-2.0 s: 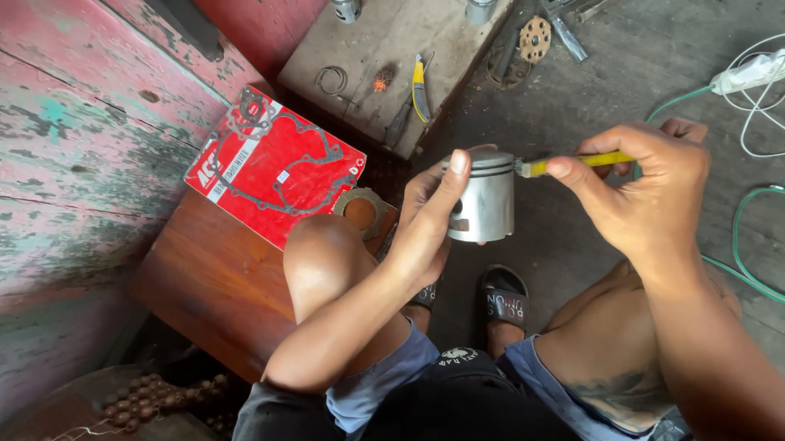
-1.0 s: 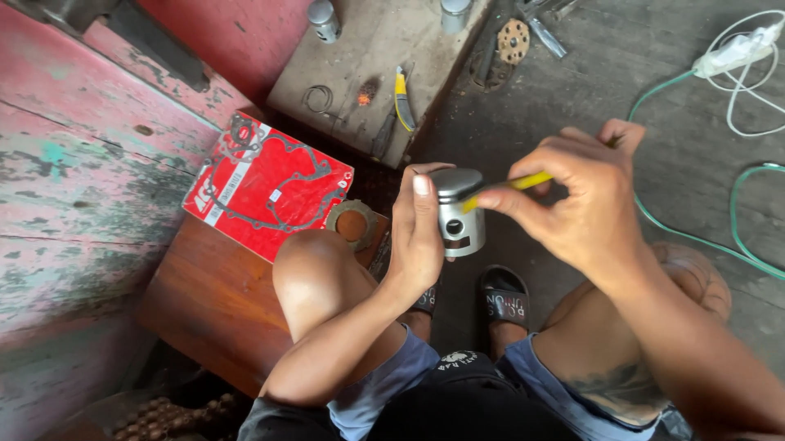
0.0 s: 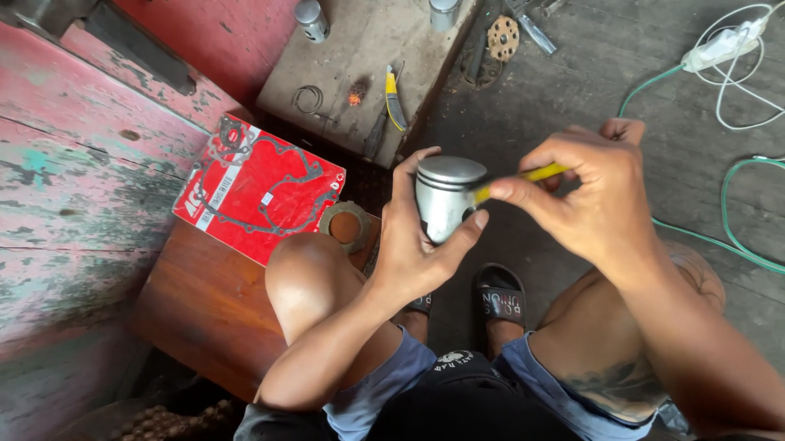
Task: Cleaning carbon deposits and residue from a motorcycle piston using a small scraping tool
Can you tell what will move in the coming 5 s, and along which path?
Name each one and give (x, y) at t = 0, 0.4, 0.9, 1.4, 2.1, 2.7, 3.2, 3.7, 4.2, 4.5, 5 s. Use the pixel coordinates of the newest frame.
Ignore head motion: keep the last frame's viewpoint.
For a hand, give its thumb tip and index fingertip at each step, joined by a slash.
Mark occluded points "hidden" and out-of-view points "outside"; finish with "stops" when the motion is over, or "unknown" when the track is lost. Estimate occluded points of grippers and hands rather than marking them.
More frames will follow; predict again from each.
small yellow-handled wire brush: (548, 172) (556, 165) (560, 169) (558, 172) (557, 163) (501, 208) (570, 174) (566, 163) (550, 183) (556, 179) (564, 177)
left hand: (483, 219)/(438, 154) (478, 214)/(432, 153) (482, 213)/(424, 154) (485, 213)/(424, 156) (475, 209)/(412, 155) (486, 221)/(433, 157) (484, 221)/(431, 162) (469, 209)/(414, 153) (472, 221)/(413, 153) (476, 218)/(421, 157) (470, 217)/(414, 158)
right hand: (491, 192)/(527, 185) (493, 182)/(530, 182) (489, 188)/(533, 183) (491, 192)/(533, 186) (491, 173)/(535, 172) (451, 224)/(490, 211) (507, 194)/(548, 185) (493, 170)/(543, 173) (491, 203)/(522, 200) (494, 195)/(531, 195) (493, 189)/(542, 189)

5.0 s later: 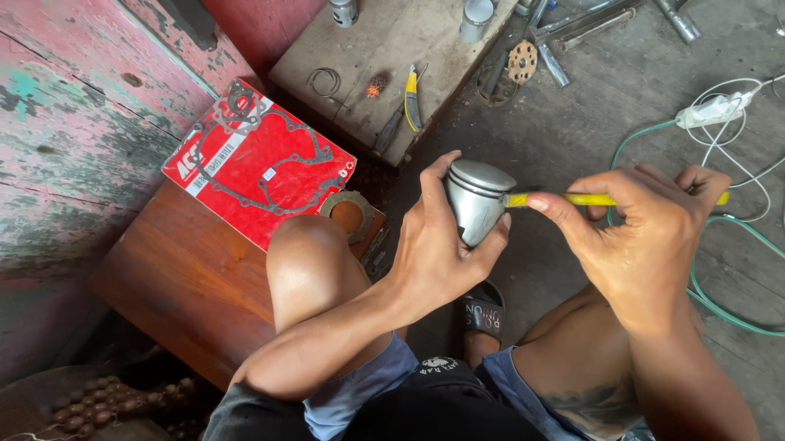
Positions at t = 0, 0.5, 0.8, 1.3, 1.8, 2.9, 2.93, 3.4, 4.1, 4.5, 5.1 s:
silver motorcycle piston: (476, 200) (474, 201) (484, 207) (486, 208) (478, 199) (484, 200) (482, 198) (482, 199) (484, 199) (493, 208) (488, 205)
small yellow-handled wire brush: (599, 200) (605, 201) (600, 204) (599, 210) (604, 200) (590, 205) (594, 203) (592, 202) (602, 203) (586, 212) (609, 208)
right hand: (526, 199)/(572, 208) (536, 202)/(579, 204) (542, 212)/(569, 218) (524, 208)/(572, 212) (527, 190)/(576, 207) (519, 195)/(566, 211) (520, 195)/(567, 210) (523, 192)/(567, 205) (537, 198)/(575, 206) (522, 205)/(561, 211) (537, 204)/(577, 212)

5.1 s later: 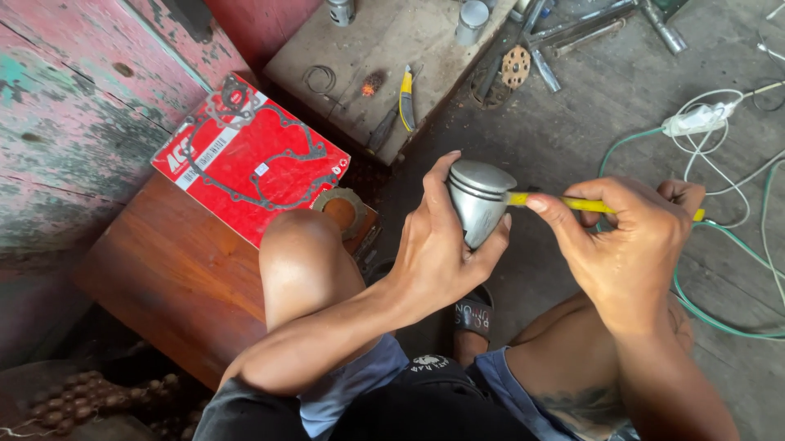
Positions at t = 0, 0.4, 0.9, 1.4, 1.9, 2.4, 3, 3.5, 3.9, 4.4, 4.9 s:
silver motorcycle piston: (478, 201) (477, 204) (475, 204) (469, 198) (480, 213) (480, 212) (493, 212) (485, 214) (479, 206) (479, 205) (472, 197)
small yellow-handled wire brush: (595, 206) (602, 202) (594, 207) (604, 197) (575, 203) (593, 191) (610, 195) (587, 204) (556, 226) stops
left hand: (502, 226)/(454, 156) (503, 228)/(454, 155) (502, 229)/(456, 158) (495, 225)/(450, 153) (509, 238)/(472, 166) (508, 240)/(485, 176) (517, 242)/(491, 178) (511, 237)/(471, 171) (500, 233)/(461, 164) (499, 232)/(460, 164) (504, 226)/(468, 161)
right hand: (525, 202)/(564, 210) (537, 197)/(575, 204) (529, 202)/(570, 209) (535, 192)/(574, 198) (527, 209)/(555, 210) (540, 199)/(561, 208) (537, 199)/(577, 198) (514, 193)/(561, 202) (499, 213)/(543, 218) (498, 213)/(539, 215) (505, 215)/(544, 215)

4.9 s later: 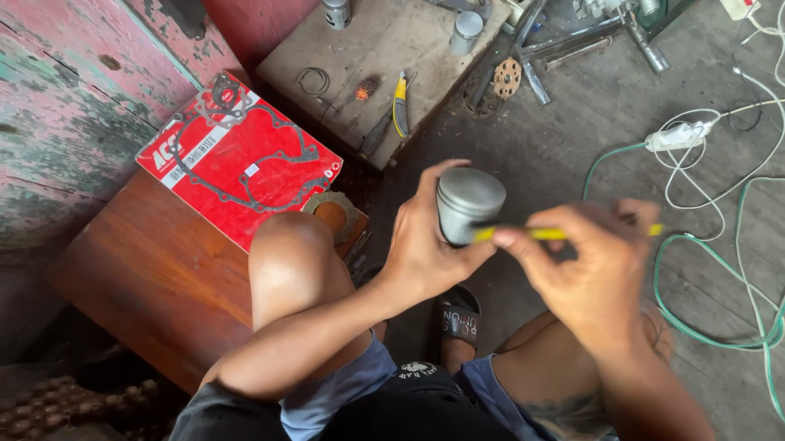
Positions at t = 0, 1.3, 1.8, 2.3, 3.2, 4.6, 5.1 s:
silver motorcycle piston: (469, 206) (476, 217) (477, 222) (477, 226) (472, 226) (481, 241) (473, 236)
small yellow-handled wire brush: (553, 234) hidden hidden hidden (525, 263) (602, 229) (575, 245)
left hand: (500, 236)/(465, 170) (495, 264)/(469, 188) (472, 263)/(471, 201) (495, 275)/(473, 193) (496, 255)/(469, 189) (515, 281)/(493, 208) (484, 254)/(493, 202)

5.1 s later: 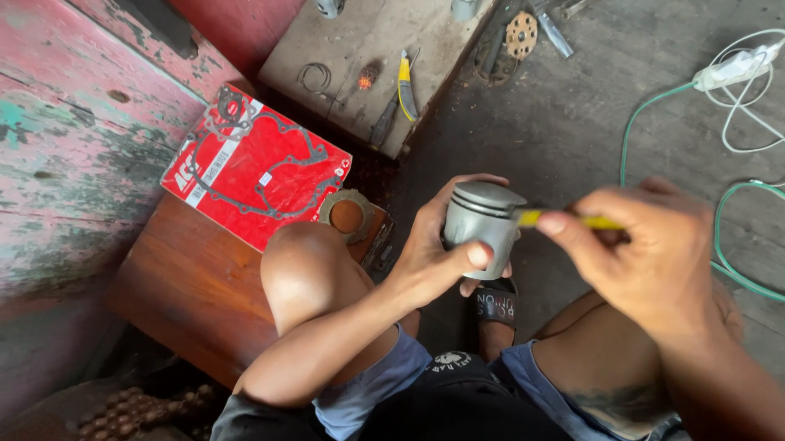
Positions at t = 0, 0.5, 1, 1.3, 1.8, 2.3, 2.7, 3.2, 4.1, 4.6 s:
small yellow-handled wire brush: (604, 223) (576, 242) (546, 271) (535, 284) (541, 270) (578, 241) (538, 271) (540, 263) (563, 248) (533, 269)
left hand: (494, 250)/(505, 186) (481, 192)/(520, 198) (477, 184)/(519, 195) (475, 183)/(517, 195) (472, 178)/(519, 195) (482, 188)/(519, 196) (483, 191)/(507, 200) (471, 182)/(508, 188) (462, 171)/(508, 181) (485, 185)/(502, 197)
right hand: (527, 231)/(561, 247) (509, 246)/(554, 257) (504, 249)/(554, 264) (492, 266)/(543, 275) (496, 252)/(552, 269) (504, 251)/(548, 266) (496, 254)/(551, 271) (500, 243)/(556, 262) (504, 247)/(548, 261) (495, 251)/(543, 264)

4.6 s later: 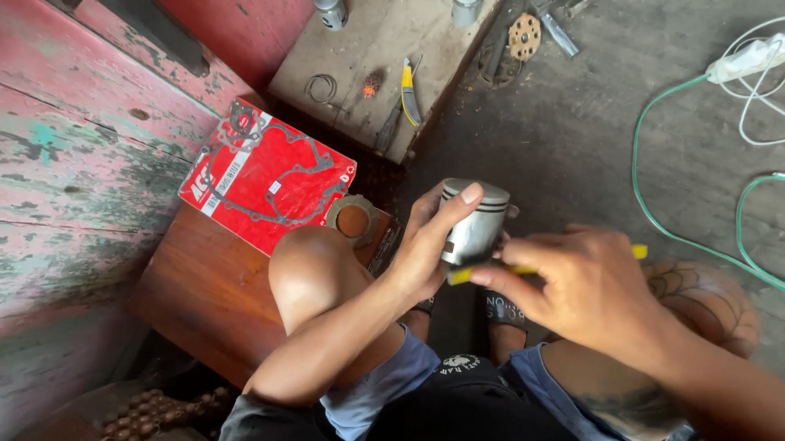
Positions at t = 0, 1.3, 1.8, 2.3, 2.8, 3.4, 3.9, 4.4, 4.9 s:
silver motorcycle piston: (473, 223) (476, 224) (474, 233) stops
small yellow-handled wire brush: (527, 268) (537, 263) (551, 243) (558, 246) (565, 244) (535, 263) (559, 250) (576, 231) (561, 246)
left hand: (476, 187)/(497, 199) (478, 196)/(497, 186) (477, 198)/(496, 194) (469, 195)/(509, 199) (486, 206)/(494, 206) (484, 197)/(508, 201) (473, 190)/(503, 200) (483, 204)/(494, 209) (481, 202)/(504, 194)
right hand: (488, 251)/(537, 263) (493, 249)/(547, 263) (499, 236)/(546, 257) (502, 243)/(552, 265) (492, 257)/(548, 270) (488, 253)/(546, 271) (490, 258)/(535, 272) (502, 245)/(563, 263) (496, 254)/(537, 266)

